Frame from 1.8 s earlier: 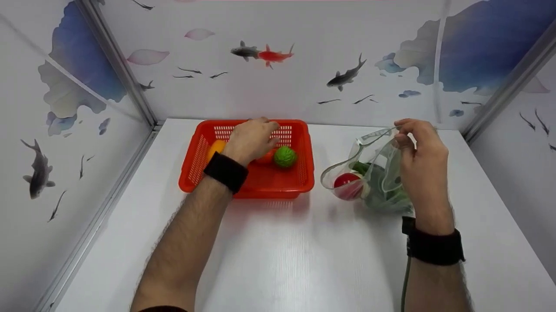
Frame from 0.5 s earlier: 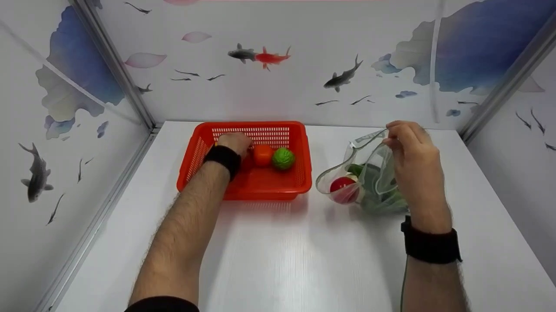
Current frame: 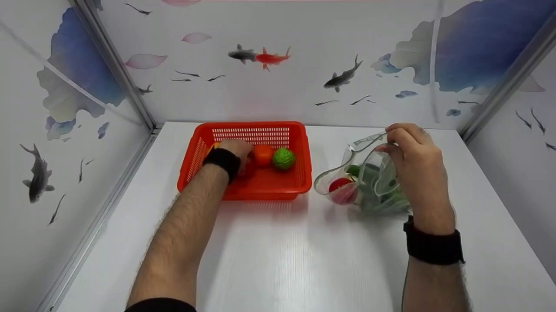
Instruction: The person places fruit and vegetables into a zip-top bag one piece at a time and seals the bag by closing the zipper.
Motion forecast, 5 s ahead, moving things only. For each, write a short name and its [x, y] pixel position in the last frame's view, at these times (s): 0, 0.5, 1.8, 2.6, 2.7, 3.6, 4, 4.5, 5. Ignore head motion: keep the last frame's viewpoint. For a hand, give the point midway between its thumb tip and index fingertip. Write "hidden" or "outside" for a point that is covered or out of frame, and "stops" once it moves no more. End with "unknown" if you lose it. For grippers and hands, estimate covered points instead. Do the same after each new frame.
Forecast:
red bell pepper: [245, 166] [245, 159] [293, 142] [337, 151] [342, 155] [356, 163] [372, 176] [394, 194] [394, 194]
left hand: [247, 168] [252, 159] [302, 143] [343, 155] [347, 159] [366, 164] [367, 161] [346, 152] [311, 142]

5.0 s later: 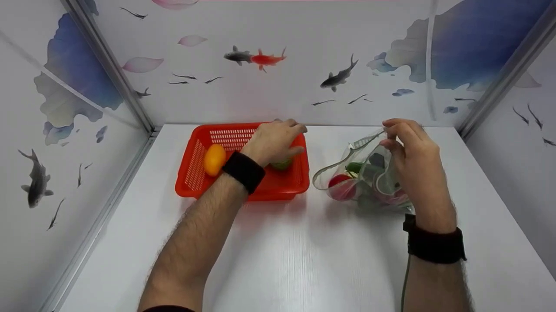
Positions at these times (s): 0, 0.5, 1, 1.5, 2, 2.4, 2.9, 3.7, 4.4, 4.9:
orange-red tomato: [260, 157] [260, 157] [260, 157] [261, 161] [251, 173] [252, 171] [266, 153] [299, 144] [335, 155] [350, 170]
left hand: [308, 142] [282, 145] [272, 155] [269, 161] [259, 173] [260, 171] [276, 155] [310, 147] [345, 161] [361, 175]

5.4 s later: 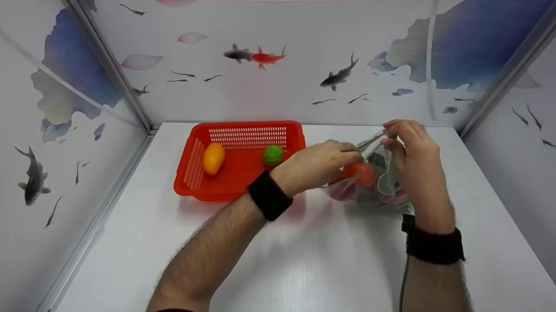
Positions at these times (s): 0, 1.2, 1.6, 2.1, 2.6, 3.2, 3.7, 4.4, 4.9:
orange-red tomato: [358, 174] [369, 186] stops
bumpy green fruit: [273, 156] hidden [278, 157] [273, 160] [266, 172] [274, 159] [293, 151] [321, 154] [345, 166]
left hand: [356, 173] [291, 154] [284, 163] [279, 166] [271, 176] [283, 162] [301, 155] [329, 158] [351, 171]

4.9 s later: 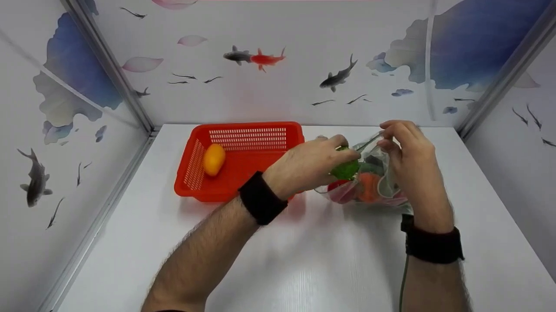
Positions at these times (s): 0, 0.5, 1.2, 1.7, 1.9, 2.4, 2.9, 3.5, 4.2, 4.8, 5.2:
bumpy green fruit: [344, 166] [352, 175] [335, 183] stops
yellow mango: [214, 159] [214, 159] [214, 159] [214, 159] [214, 159] hidden hidden [225, 166] [242, 164] [263, 154] [280, 147]
left hand: [350, 171] [356, 176] [343, 169] [299, 148] [282, 146] [255, 148] [231, 157] [237, 165] [254, 163] [274, 158] [290, 152]

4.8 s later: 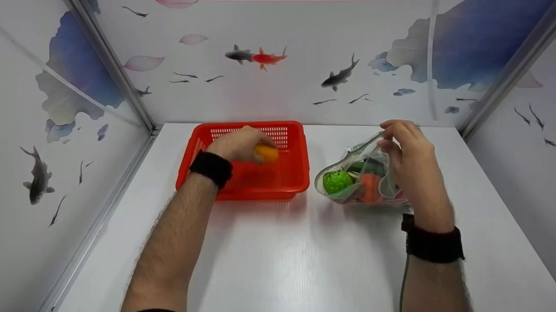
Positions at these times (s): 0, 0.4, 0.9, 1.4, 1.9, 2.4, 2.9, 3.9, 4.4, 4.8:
orange-red tomato: [369, 187] [369, 187] [369, 187] [369, 187] [369, 187] [369, 187] [369, 187] [374, 202] stops
bumpy green fruit: [337, 182] [337, 182] [337, 182] [337, 182] [337, 182] [337, 182] [337, 182] [344, 191] [382, 206] [383, 187]
yellow mango: [264, 153] [281, 147] [304, 147] [333, 161] [346, 163] [356, 168] [356, 168] [364, 169] [378, 160] [364, 156]
left hand: [276, 157] [291, 151] [310, 152] [337, 167] [351, 172] [350, 168] [348, 160] [348, 149] [359, 130] [353, 117]
right hand: [384, 144] [384, 143] [383, 142] [383, 143] [382, 144] [382, 143] [381, 144] [378, 139] [369, 151] [389, 152]

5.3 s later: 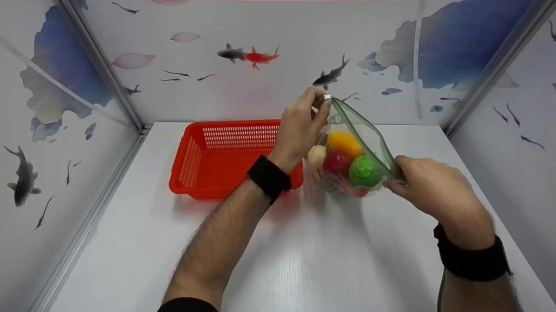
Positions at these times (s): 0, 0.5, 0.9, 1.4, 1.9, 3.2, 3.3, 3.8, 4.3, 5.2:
clear zip-top bag with green zipper: [351, 154] [367, 153] [369, 157] [359, 157] [356, 167] [355, 163] [356, 162] [357, 158] [357, 156] [358, 166]
orange-red tomato: [360, 188] [400, 161] [404, 161] [404, 161] [404, 162] [389, 158] [388, 157] [384, 155] [382, 151] hidden
bumpy green fruit: [366, 172] [397, 139] [399, 140] [381, 136] [398, 144] [371, 146] [364, 145] [358, 141] [356, 137] hidden
yellow mango: [344, 145] [355, 148] [357, 155] [350, 156] [343, 161] [343, 156] [342, 157] [337, 157] [336, 155] hidden
left hand: [333, 105] [330, 109] [333, 114] [331, 114] [330, 117] [318, 120] [317, 120] [313, 115] [319, 117] [346, 173]
right hand: [394, 181] [443, 114] [442, 104] [377, 107] [334, 113] [387, 113] [392, 113] [428, 109] [427, 109] [372, 144]

